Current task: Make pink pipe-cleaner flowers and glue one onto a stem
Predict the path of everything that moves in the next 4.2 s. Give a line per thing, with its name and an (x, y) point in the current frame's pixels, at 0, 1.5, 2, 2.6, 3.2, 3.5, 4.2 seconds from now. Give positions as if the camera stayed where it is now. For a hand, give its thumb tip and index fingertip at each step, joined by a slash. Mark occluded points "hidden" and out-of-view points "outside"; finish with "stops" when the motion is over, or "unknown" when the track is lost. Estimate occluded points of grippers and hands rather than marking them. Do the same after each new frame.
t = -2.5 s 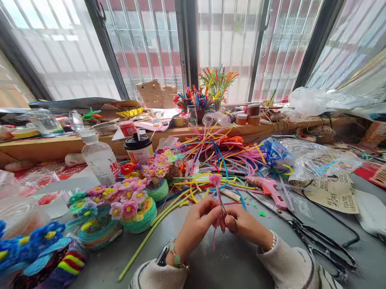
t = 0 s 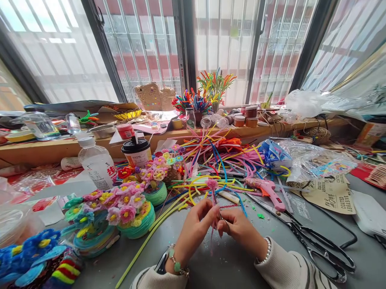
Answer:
left hand: (220, 207)/(216, 218) (215, 202)/(209, 212) (217, 204)/(209, 212) (219, 206)/(210, 214) (216, 203)/(209, 211) stops
right hand: (219, 224)/(222, 237) (211, 227)/(223, 239) (215, 227)/(222, 242) (222, 228)/(226, 247) (213, 227)/(225, 242) (216, 227)/(224, 243) (217, 226)/(223, 244)

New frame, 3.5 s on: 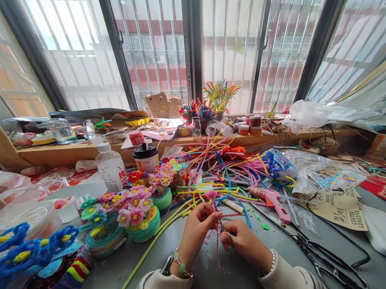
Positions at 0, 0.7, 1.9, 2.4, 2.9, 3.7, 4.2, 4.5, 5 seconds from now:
pink pipe-cleaner flower: (211, 197) (211, 195) (210, 184) (235, 194) (216, 179) (218, 180) (214, 180) (220, 180) (216, 181)
small metal scissors: (222, 226) (221, 225) (232, 208) (245, 199) (225, 227) (226, 225) (225, 223) stops
left hand: (221, 211)/(214, 218) (220, 210)/(214, 217) (220, 210)/(220, 215) (235, 230)/(232, 235) (222, 211)/(221, 222) (222, 212)/(219, 223) (223, 213)/(218, 222) stops
right hand: (220, 234)/(228, 252) (221, 232)/(226, 252) (221, 217)/(219, 227) (230, 205)/(229, 209) (227, 235)/(220, 245) (219, 235)/(230, 246) (220, 234)/(229, 247) (228, 235)/(225, 250) (219, 229)/(227, 244)

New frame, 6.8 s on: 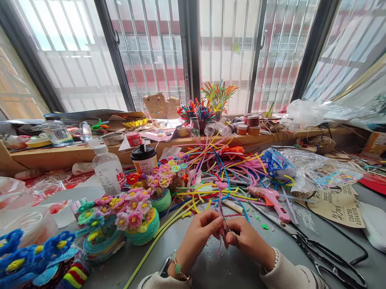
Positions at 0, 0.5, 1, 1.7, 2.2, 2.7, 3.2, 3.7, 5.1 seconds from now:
small metal scissors: (226, 226) (225, 224) (225, 222) (227, 219) (228, 221) (228, 220) (228, 216) (229, 216) (224, 226)
left hand: (224, 218)/(223, 229) (225, 217)/(223, 228) (226, 218)/(222, 229) (225, 218)/(221, 229) (227, 222)/(225, 233) (228, 222)/(225, 232) (226, 220)/(224, 231) (227, 220)/(225, 232) (225, 216)/(221, 222)
right hand: (230, 238)/(227, 249) (225, 236)/(222, 245) (221, 232)/(224, 245) (223, 229)/(227, 244) (224, 232)/(220, 241) (228, 232)/(221, 242) (222, 225)/(227, 240) (225, 225)/(227, 241) (225, 232)/(226, 251)

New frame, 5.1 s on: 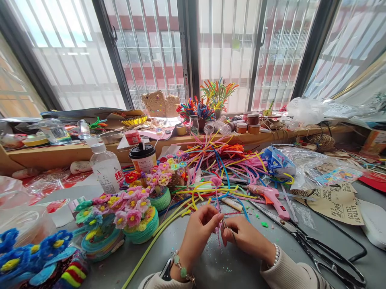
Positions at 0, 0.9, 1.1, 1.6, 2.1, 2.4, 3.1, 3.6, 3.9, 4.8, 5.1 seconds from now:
pink pipe-cleaner flower: (216, 183) (233, 191) (240, 190) (212, 173) (217, 178) (212, 177) (217, 181) (208, 179) (212, 178) (216, 177) (214, 175)
small metal scissors: (224, 224) (242, 198) (245, 198) (225, 222) (225, 225) (225, 224) (224, 225) (224, 223) (225, 221) (224, 225) (225, 221)
left hand: (225, 214)/(221, 220) (231, 221)/(228, 228) (227, 218)/(227, 222) (219, 209)/(220, 217) (223, 212)/(222, 225) (221, 213)/(221, 226) (223, 213)/(222, 228) (222, 212)/(221, 225) stops
right hand: (225, 231)/(226, 249) (228, 206)/(228, 211) (234, 200)/(232, 206) (225, 236)/(221, 241) (221, 236)/(229, 242) (220, 236)/(232, 243) (222, 235)/(224, 249) (216, 231)/(229, 246) (226, 229)/(223, 243) (224, 236)/(223, 246) (219, 228)/(232, 243)

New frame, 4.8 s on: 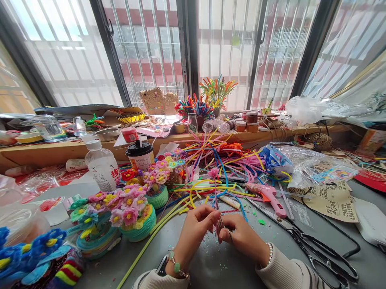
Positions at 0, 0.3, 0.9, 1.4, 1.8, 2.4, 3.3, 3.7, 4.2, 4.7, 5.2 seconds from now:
small metal scissors: (221, 222) (222, 219) (223, 220) (223, 223) (223, 221) (223, 219) (225, 214) stops
left hand: (221, 211)/(218, 221) (219, 209)/(216, 221) (221, 213)/(216, 220) (224, 215)/(217, 222) (223, 215)/(217, 222) (224, 219)/(218, 225) (224, 214)/(218, 222) (223, 213)/(222, 223) (222, 211)/(222, 223) (219, 209)/(221, 223) (222, 211)/(222, 226)
right hand: (221, 233)/(220, 244) (216, 226)/(229, 240) (215, 226)/(228, 240) (223, 231)/(217, 242) (220, 230)/(223, 240) (218, 227)/(222, 240) (221, 221)/(229, 236) (221, 223)/(229, 237) (225, 227)/(217, 239) (220, 220)/(230, 236) (223, 225)/(222, 236)

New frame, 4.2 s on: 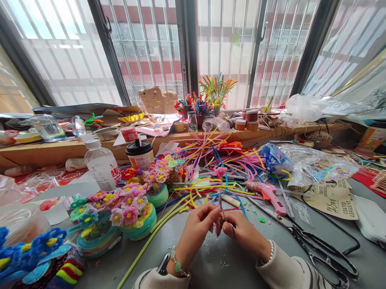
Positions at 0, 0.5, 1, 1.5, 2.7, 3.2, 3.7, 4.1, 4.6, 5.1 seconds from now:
pink pipe-cleaner flower: (220, 173) (214, 172) (220, 174) (210, 174) (185, 175) (193, 173) (215, 226) (203, 175) (213, 179) (216, 186)
small metal scissors: (223, 216) (225, 212) (224, 213) (224, 213) (236, 202) (235, 201) (229, 212) (230, 204) (228, 211) (230, 208)
left hand: (222, 209)/(222, 222) (219, 208)/(221, 222) (222, 210)/(222, 224) (220, 208)/(220, 221) (202, 195)/(201, 194) (200, 196)/(202, 200) (204, 206)/(206, 210) (203, 205)/(205, 210) (207, 208)/(209, 214) (204, 210)/(207, 217)
right hand: (225, 226)/(217, 238) (220, 219)/(230, 234) (223, 223)/(222, 234) (216, 219)/(231, 234) (228, 217)/(231, 224) (228, 209)/(232, 221) (222, 219)/(226, 234) (224, 210)/(224, 222) (221, 223)/(225, 238) (222, 216)/(225, 231)

